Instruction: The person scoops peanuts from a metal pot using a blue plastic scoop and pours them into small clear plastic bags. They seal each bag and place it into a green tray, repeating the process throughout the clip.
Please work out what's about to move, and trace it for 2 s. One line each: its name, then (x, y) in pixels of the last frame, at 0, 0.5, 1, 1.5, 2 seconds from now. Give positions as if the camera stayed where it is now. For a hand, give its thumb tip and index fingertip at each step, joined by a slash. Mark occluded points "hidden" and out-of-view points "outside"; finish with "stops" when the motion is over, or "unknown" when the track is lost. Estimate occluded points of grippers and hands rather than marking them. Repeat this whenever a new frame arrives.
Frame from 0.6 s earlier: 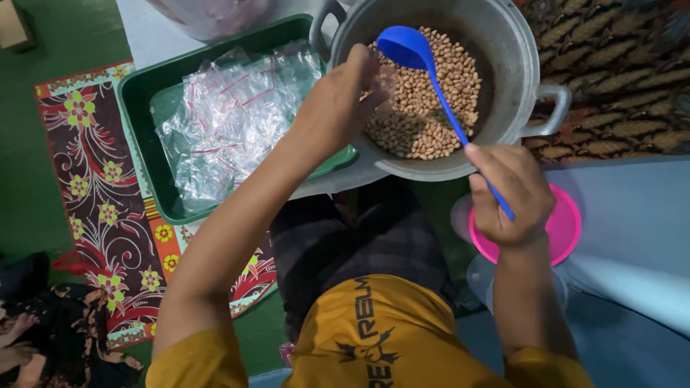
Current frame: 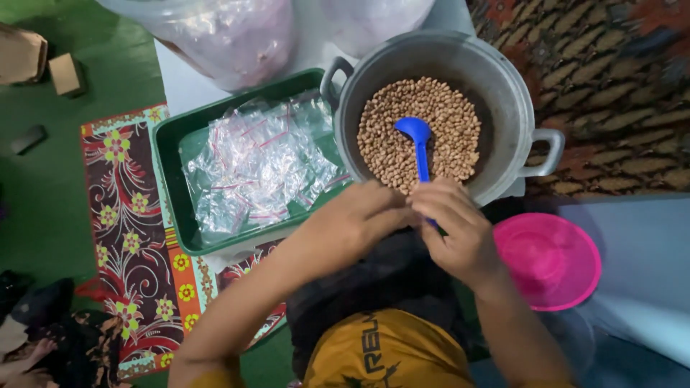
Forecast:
small clear plastic bag of peanuts: (410, 207) (406, 212) (459, 167) hidden hidden
left hand: (409, 223)/(410, 216) (399, 221)/(408, 207) (326, 180)/(310, 152) (279, 182)/(283, 176) (288, 181)/(284, 184)
right hand: (410, 221)/(408, 202) (408, 220)/(412, 224) (496, 152)/(505, 155) outside (338, 286)/(331, 284)

